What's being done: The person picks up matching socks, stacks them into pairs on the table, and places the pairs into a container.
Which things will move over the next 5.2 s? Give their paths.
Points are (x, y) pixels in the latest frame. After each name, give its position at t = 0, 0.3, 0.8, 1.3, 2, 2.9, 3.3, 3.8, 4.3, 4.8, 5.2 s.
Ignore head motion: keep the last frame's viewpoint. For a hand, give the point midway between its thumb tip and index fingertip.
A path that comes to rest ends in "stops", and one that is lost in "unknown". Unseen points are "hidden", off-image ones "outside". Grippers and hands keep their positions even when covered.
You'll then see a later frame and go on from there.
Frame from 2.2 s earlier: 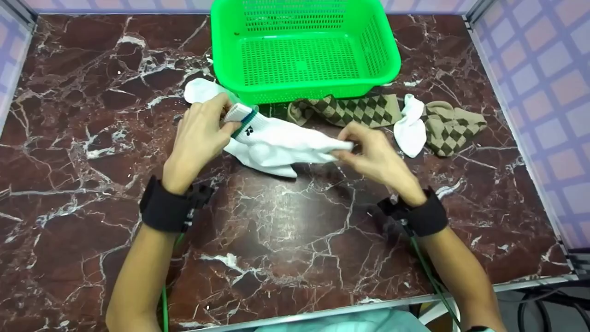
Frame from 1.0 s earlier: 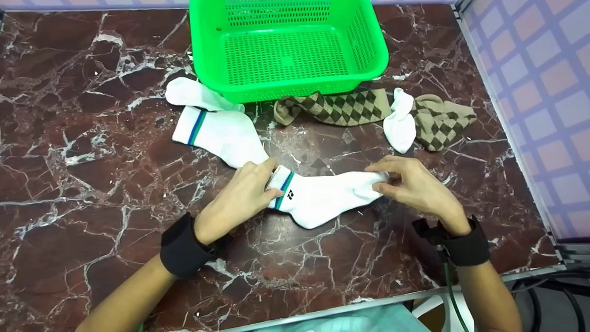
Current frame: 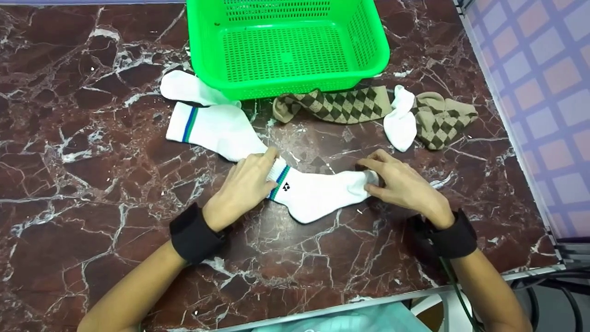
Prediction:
white sock with blue-green stripes: (318, 194) (316, 196) (314, 201) (315, 209) stops
white sock with blue-green stripes: (222, 130) (222, 130) (222, 130) (222, 130) (223, 134) (225, 129) (242, 127) (276, 124) (317, 158) (309, 177) (298, 153)
left hand: (271, 167) (265, 163) (265, 173) (250, 161) (174, 109) (179, 102) (201, 95) (238, 74) (292, 91) (281, 98) (236, 100)
right hand: (358, 171) (360, 170) (350, 183) (347, 180) (321, 166) (322, 169) (323, 167) (323, 155) (307, 156) (290, 167) (321, 156)

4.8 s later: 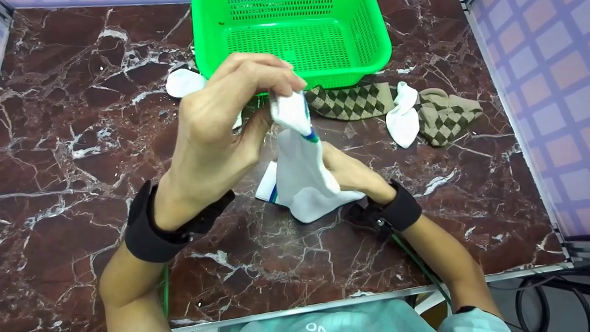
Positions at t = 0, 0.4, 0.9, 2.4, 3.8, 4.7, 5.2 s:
white sock with blue-green stripes: (304, 166) (293, 142) (306, 160) (317, 188) (313, 189) (312, 187) (313, 192)
left hand: (277, 89) (234, 92) (232, 130) (262, 178) (275, 180) stops
right hand: (291, 161) (321, 151) (364, 135) (358, 161) (354, 181) (354, 181) (397, 137)

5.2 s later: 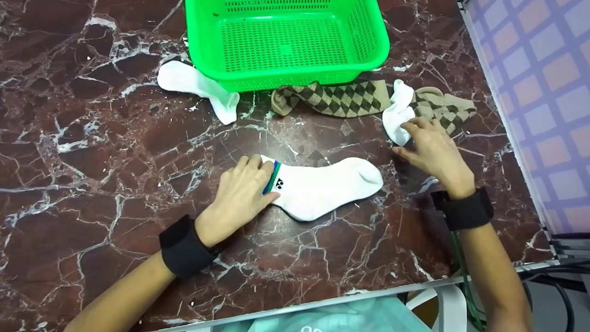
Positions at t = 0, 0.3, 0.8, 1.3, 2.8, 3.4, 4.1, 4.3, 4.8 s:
plain white ankle sock: (398, 113) (397, 113) (411, 102) (392, 121) (315, 138) (309, 168) (302, 179) (304, 178) (310, 184)
left hand: (271, 180) (271, 174) (280, 165) (309, 147) (288, 127) (287, 158) (282, 171) (281, 170) (259, 125)
right hand: (394, 136) (396, 136) (425, 111) (424, 103) (358, 125) (345, 152) (338, 163) (337, 162) (343, 154)

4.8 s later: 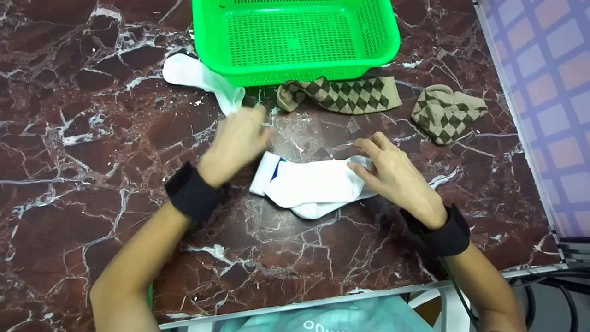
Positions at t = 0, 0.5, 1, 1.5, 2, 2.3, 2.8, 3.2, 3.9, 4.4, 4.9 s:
plain white ankle sock: (208, 78) (201, 75) (213, 89) (272, 111) (322, 150) (324, 155) (333, 164) (333, 174) (326, 182) stops
left hand: (264, 121) (234, 99) (233, 117) (267, 113) (304, 129) (303, 127) (294, 134) (294, 155) (290, 169) (288, 168) (287, 163)
right hand: (349, 152) (348, 153) (347, 153) (340, 153) (340, 141) (345, 156) (370, 151) (369, 158) (355, 162) (352, 161) (363, 151)

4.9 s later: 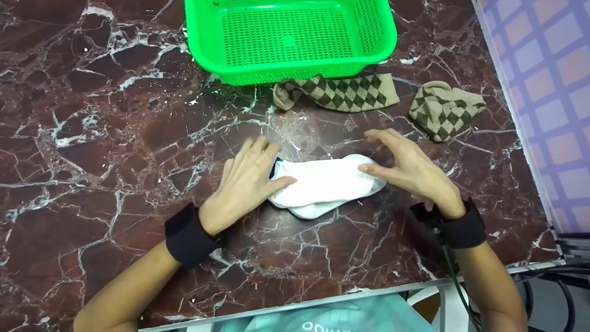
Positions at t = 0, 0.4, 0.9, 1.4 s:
left hand: (283, 162) (286, 167) (285, 176) (282, 164)
right hand: (360, 149) (351, 161) (350, 171) (349, 157)

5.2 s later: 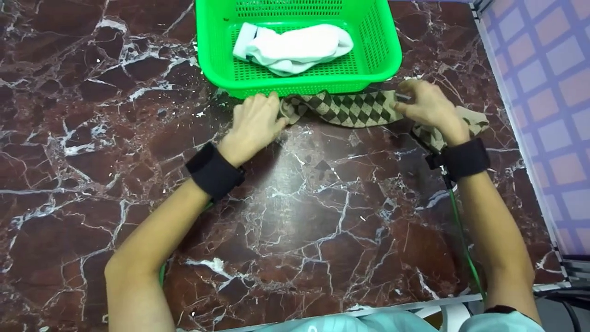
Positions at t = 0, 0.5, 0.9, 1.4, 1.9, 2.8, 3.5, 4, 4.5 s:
brown argyle sock: (339, 109) (341, 115) (332, 128) (331, 153) (331, 171) (323, 180) (316, 187) stops
left hand: (277, 112) (279, 115) (262, 118) (256, 147) (253, 173) (248, 160) stops
right hand: (392, 93) (387, 103) (392, 112) (405, 147) (409, 168) (397, 163) (376, 165) (374, 164) (386, 153)

